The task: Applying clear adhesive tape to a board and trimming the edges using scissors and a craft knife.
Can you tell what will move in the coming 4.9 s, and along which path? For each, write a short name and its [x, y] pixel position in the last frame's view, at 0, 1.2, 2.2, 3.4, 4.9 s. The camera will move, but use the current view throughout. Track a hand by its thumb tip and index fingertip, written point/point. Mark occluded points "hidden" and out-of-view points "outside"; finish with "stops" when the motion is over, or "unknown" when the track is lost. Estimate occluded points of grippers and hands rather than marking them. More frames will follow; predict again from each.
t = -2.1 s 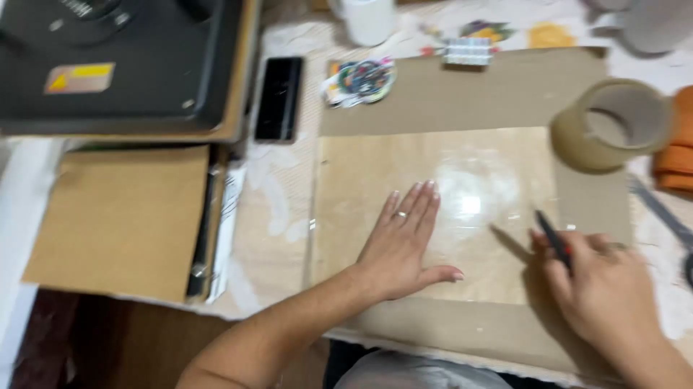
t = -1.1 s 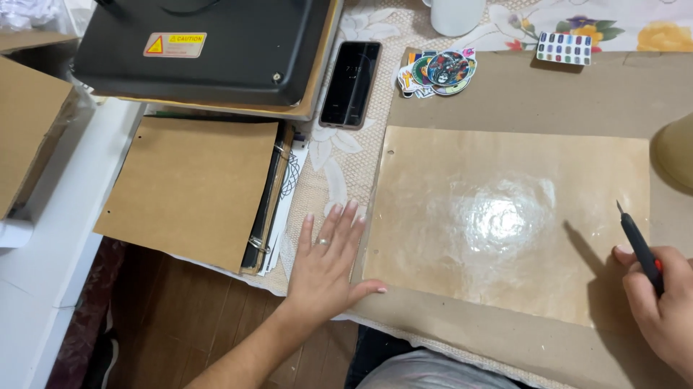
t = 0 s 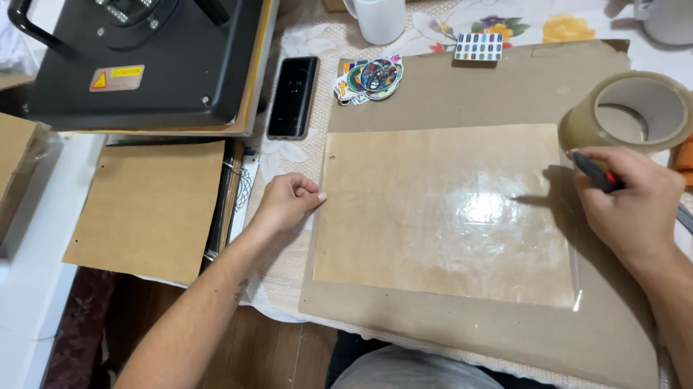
tape-covered kraft paper sheet: [444, 212] [431, 196] [457, 200] [468, 228] [468, 228]
roll of clear tape: [628, 117] [632, 118] outside [553, 202] [423, 116]
black and red craft knife: [596, 173] [622, 148] outside [584, 294] [541, 247]
left hand: [324, 195]/[316, 196] [330, 214]/[310, 163] [360, 212]/[344, 175] [606, 120]/[660, 109] [413, 72]/[415, 81]
right hand: [587, 170]/[580, 157] [606, 158]/[634, 139] outside [591, 235]/[567, 240] [538, 257]/[526, 226]

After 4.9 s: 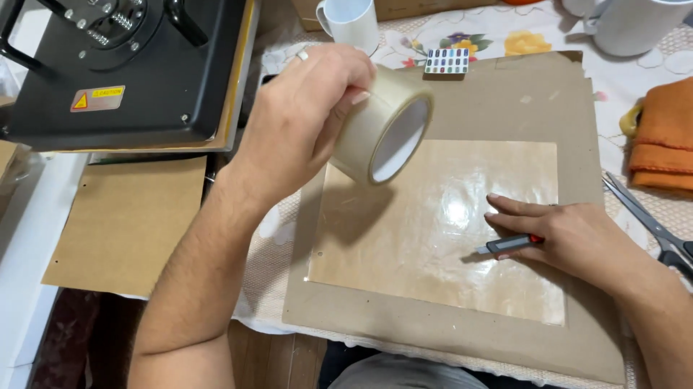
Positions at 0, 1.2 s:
roll of clear tape: [381, 124] [509, 182]
black and red craft knife: [507, 245] [597, 215]
left hand: [354, 84]/[360, 92] [438, 130]/[439, 133]
right hand: [504, 255]/[492, 225] [544, 196]/[554, 176]

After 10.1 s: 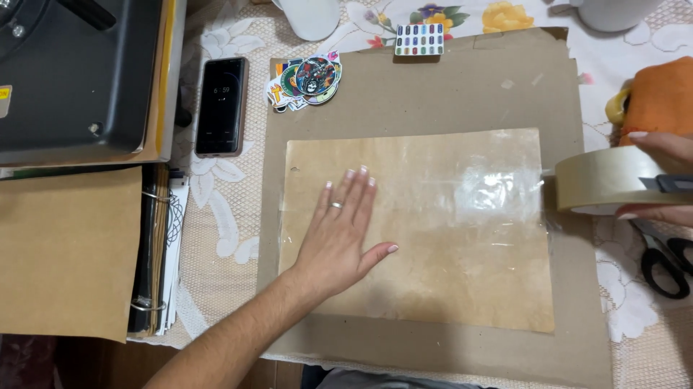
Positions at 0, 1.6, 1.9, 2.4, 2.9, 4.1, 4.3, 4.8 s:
roll of clear tape: [612, 180] [626, 186] [628, 187] [639, 189] [611, 186] [611, 186] [611, 186] [616, 176]
black and red craft knife: [669, 184] [679, 188] [677, 190] [674, 188] outside [583, 272] outside outside
left hand: [397, 245]/[372, 182] [503, 266]/[527, 200] [500, 275]/[526, 201] [502, 272]/[525, 205] [499, 276]/[531, 214] [496, 277]/[526, 217] [495, 277]/[524, 217] [498, 276]/[533, 213]
right hand: [626, 220]/[635, 137] [634, 217]/[648, 134] [638, 202]/[646, 147] [670, 201]/[649, 146] outside [600, 323]/[614, 259] [644, 232]/outside [647, 193]/[655, 141]

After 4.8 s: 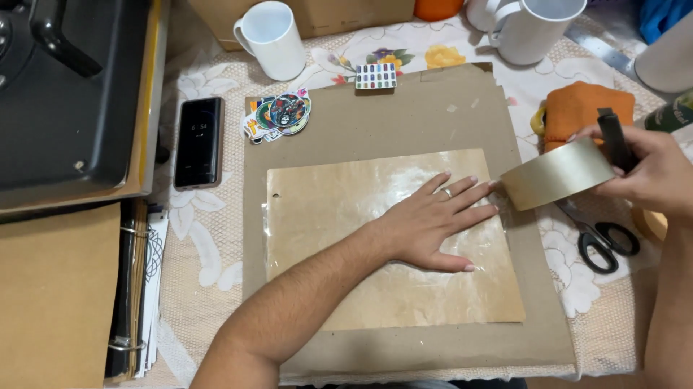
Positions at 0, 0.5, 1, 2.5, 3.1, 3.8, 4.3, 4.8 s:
roll of clear tape: [557, 174] [562, 173] [598, 167] [501, 206] [500, 241] [478, 272] [474, 266] [481, 247]
black and red craft knife: [614, 140] [613, 137] [664, 148] hidden [571, 256] [551, 290] [545, 289] [548, 273]
left hand: [474, 268]/[495, 209] [474, 267]/[501, 207] [474, 268]/[493, 208] [426, 202]/[424, 197] [444, 220]/[451, 210] [267, 196]/[272, 190] [273, 195]/[274, 198] [142, 249]/[147, 223]
right hand: [582, 185]/[579, 143] [576, 179]/[577, 142] [614, 196]/[628, 139] [506, 219]/[530, 191] [515, 242]/[508, 222] [514, 255]/[504, 255] [508, 257]/[499, 249] [506, 274]/[504, 232]

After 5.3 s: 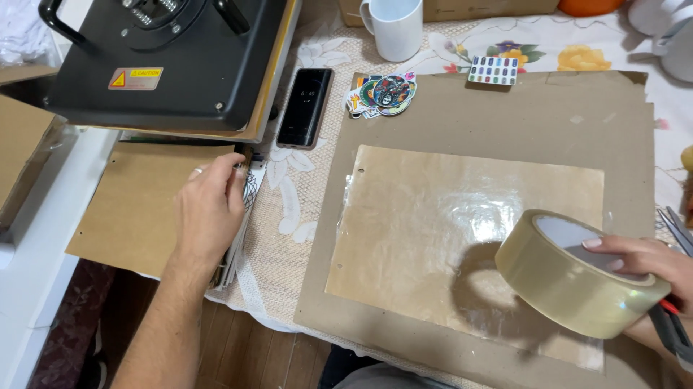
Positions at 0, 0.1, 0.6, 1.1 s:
roll of clear tape: [580, 273] [574, 273] [661, 254] [692, 264]
black and red craft knife: [671, 328] [662, 329] outside outside
left hand: [238, 173]/[241, 162] [216, 199]/[231, 147] [479, 222]/[499, 233] [545, 245]/[574, 241]
right hand: [604, 307]/[615, 268] [617, 316]/[609, 267] [639, 281]/[630, 258] outside/[658, 239]

